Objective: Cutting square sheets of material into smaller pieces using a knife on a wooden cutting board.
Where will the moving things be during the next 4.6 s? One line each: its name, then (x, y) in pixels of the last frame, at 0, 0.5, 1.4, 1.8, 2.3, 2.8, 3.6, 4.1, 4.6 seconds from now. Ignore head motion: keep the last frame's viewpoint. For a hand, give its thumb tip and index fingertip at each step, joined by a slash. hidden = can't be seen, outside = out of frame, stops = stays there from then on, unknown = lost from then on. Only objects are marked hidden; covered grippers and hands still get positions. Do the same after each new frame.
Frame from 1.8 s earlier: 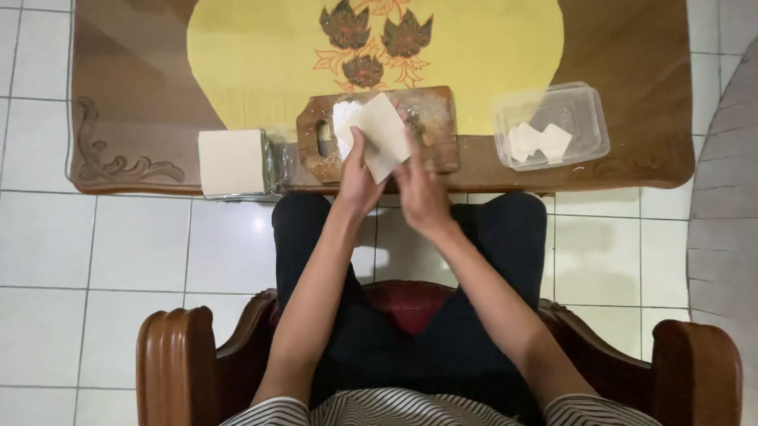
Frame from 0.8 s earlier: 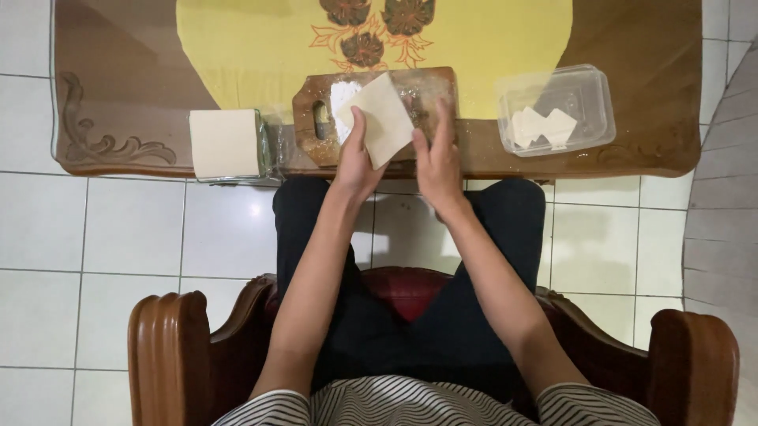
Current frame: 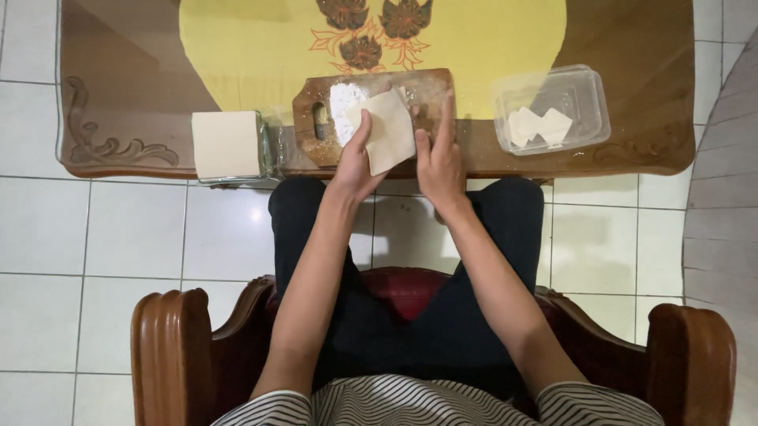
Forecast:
square cream dough sheet: (384, 131) (380, 131) (371, 120) (365, 117) (414, 131) (385, 123) (386, 114) (393, 117) (421, 112)
dark-handled kitchen knife: (419, 133) (395, 133) (413, 124) (429, 120) (487, 100) (456, 106) (395, 136) (449, 112) (462, 119)
left hand: (365, 97)/(401, 93) (365, 100)/(397, 94) (363, 117)/(372, 98) (347, 94)/(358, 74) (374, 128)/(396, 122) (383, 116)/(384, 112) (365, 98)/(392, 89) (382, 106)/(398, 103) (409, 113)/(419, 99)
right hand: (420, 127)/(449, 89) (402, 139)/(424, 101) (426, 123)/(440, 101) (415, 127)/(416, 129) (445, 117)/(462, 112) (440, 125)/(441, 119) (404, 145)/(422, 110) (424, 133)/(430, 132) (428, 134)/(433, 133)

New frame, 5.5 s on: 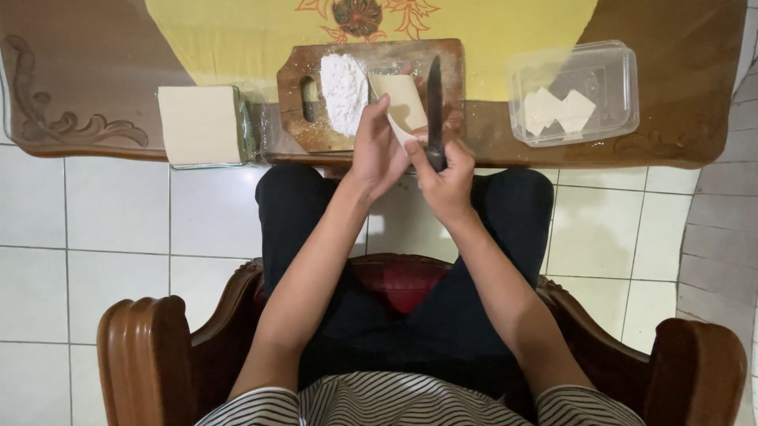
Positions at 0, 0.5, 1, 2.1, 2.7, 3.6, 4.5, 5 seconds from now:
square cream dough sheet: (399, 105) (398, 109) (395, 111) (398, 116) (395, 112) (389, 111) (394, 122) (395, 95)
dark-handled kitchen knife: (435, 128) (420, 135) (419, 134) (417, 133) (391, 123) (403, 123) (451, 96) (442, 97)
left hand: (386, 92)/(418, 75) (373, 96)/(409, 59) (364, 93)/(410, 57) (391, 119)/(405, 86) (388, 105)/(409, 70) (382, 118)/(395, 90) (377, 101)/(387, 59) (378, 96)/(390, 81)
right hand: (409, 140)/(414, 138) (399, 149)/(403, 145) (398, 149)/(400, 144) (435, 134)/(445, 103) (405, 136)/(426, 106) (409, 130)/(424, 125) (420, 129)/(455, 92) (399, 125)/(462, 74)

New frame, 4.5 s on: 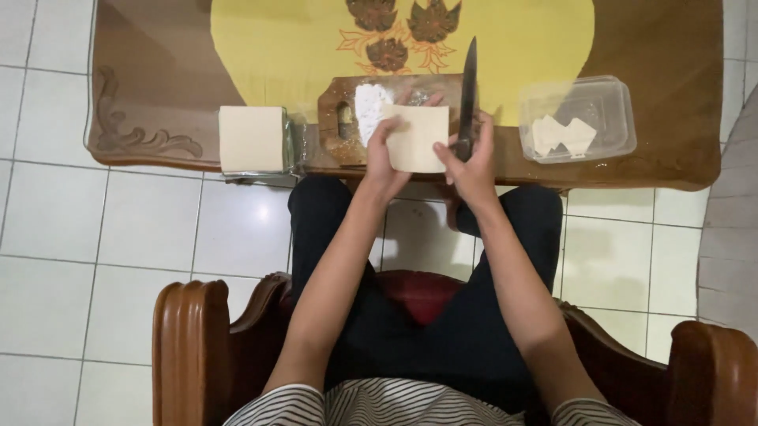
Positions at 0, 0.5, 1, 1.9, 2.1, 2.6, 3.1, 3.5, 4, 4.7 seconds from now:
square cream dough sheet: (416, 138) (417, 116) (406, 122) (401, 133) (404, 132) (401, 137) (398, 144) (410, 126) (408, 132) (395, 136)
dark-handled kitchen knife: (465, 116) (458, 117) (431, 135) (421, 140) (445, 140) (444, 142) (454, 130) (452, 130) (450, 145) (410, 146)
left hand: (402, 118)/(411, 87) (401, 117)/(411, 107) (403, 135)/(416, 102) (402, 138)/(414, 119) (406, 134)/(416, 116) (402, 135)/(410, 117) (354, 98)/(400, 92) (345, 100)/(409, 84) (412, 129)/(422, 113) (396, 133)/(412, 118)
right hand: (438, 144)/(469, 113) (421, 139)/(475, 98) (435, 132)/(470, 90) (423, 143)/(433, 101) (433, 138)/(444, 102) (440, 129)/(451, 94) (425, 158)/(460, 111) (416, 155)/(468, 115) (438, 137)/(464, 96) (413, 156)/(428, 111)

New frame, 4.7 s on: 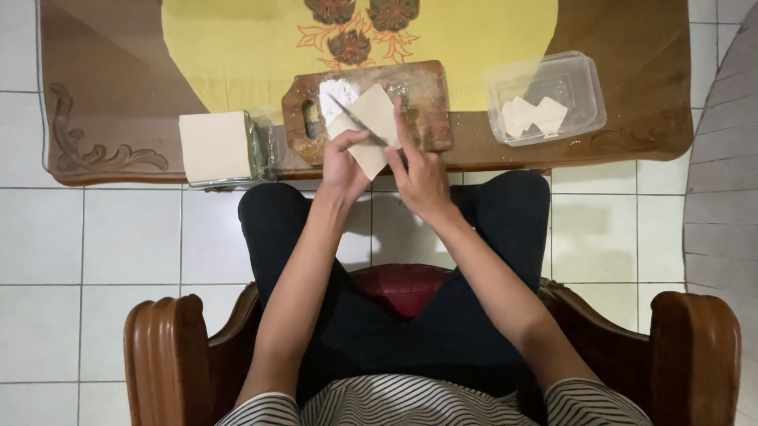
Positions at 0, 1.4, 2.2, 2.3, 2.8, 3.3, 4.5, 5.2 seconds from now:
square cream dough sheet: (366, 129) (376, 116) (381, 120) (379, 120) (376, 130) (312, 122) (334, 128) (314, 126)
dark-handled kitchen knife: (378, 138) (411, 125) (408, 133) (416, 125) (435, 118) (435, 130) (401, 144) (429, 132)
left hand: (366, 126)/(381, 109) (374, 129)/(369, 109) (364, 117)/(368, 87) (365, 122)/(364, 80) (381, 133)/(393, 88) (281, 113)/(298, 77) (313, 131)/(327, 77) (285, 123)/(303, 79)
right hand: (382, 149)/(393, 102) (381, 146)/(440, 91) (408, 130)/(439, 85) (419, 124)/(444, 84) (405, 139)/(424, 106) (435, 140)/(440, 119) (397, 158)/(400, 136) (422, 138)/(432, 113)

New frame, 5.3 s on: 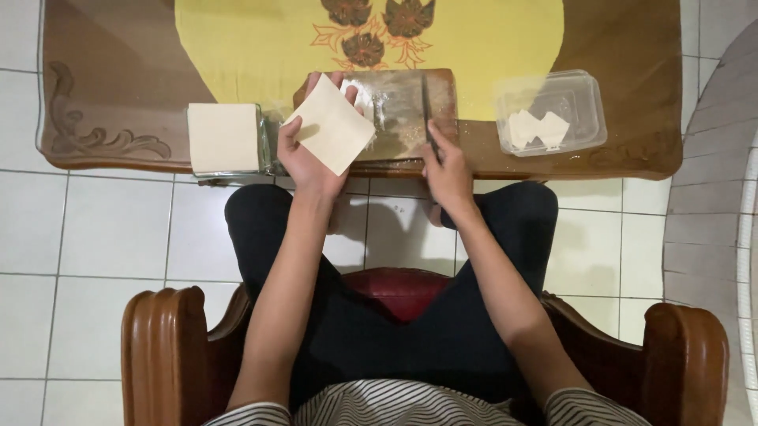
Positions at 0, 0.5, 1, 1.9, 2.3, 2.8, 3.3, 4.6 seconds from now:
square cream dough sheet: (329, 124) (330, 127) (304, 121) (292, 112) (300, 120) (311, 122) (297, 120) (330, 109)
dark-handled kitchen knife: (429, 135) (396, 142) (390, 142) (436, 164) (401, 158) (383, 154) (446, 146) (448, 145)
left hand: (301, 118)/(318, 76) (298, 118)/(315, 72) (268, 116)/(278, 78) (257, 107)/(278, 64) (259, 111)/(286, 81) (285, 116)/(304, 75) (273, 114)/(268, 84) (337, 107)/(312, 98)
right hand: (424, 145)/(430, 120) (393, 157)/(397, 131) (384, 154)/(388, 128) (432, 176)/(440, 152) (399, 171)/(404, 148) (380, 168)/(384, 145) (442, 159)/(448, 136) (445, 157)/(449, 133)

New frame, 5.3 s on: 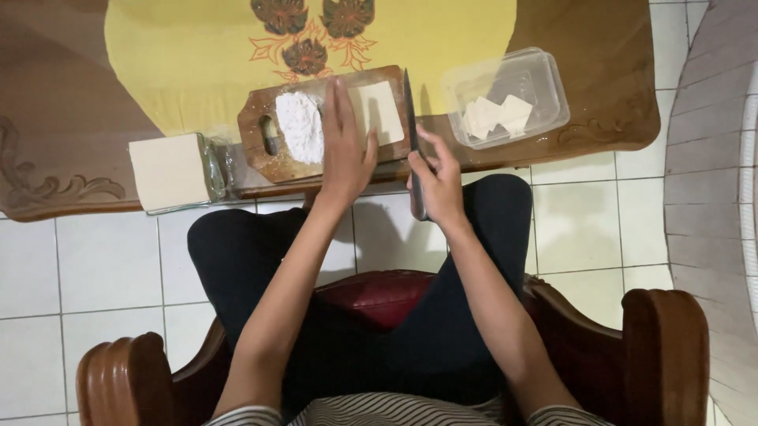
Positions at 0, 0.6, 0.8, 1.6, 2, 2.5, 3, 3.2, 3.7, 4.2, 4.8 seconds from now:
dark-handled kitchen knife: (413, 142) (412, 142) (409, 145) (409, 141) (381, 135) stops
left hand: (369, 126)/(338, 81) (383, 143)/(354, 96) (382, 144)/(359, 102) (380, 146)/(359, 103) (373, 147)/(369, 109) (373, 147)/(369, 117) (365, 146)/(369, 120) (366, 147)/(369, 119) (372, 143)/(370, 115) stops
right hand: (411, 153)/(414, 127) (407, 156)/(409, 129) (403, 161)/(402, 133) (407, 161)/(407, 134) (380, 152)/(382, 126) (376, 154)/(376, 128) (374, 154)/(373, 130) (372, 152)/(372, 129) (379, 152)/(376, 125) (378, 146)/(376, 120) (378, 154)/(377, 130)

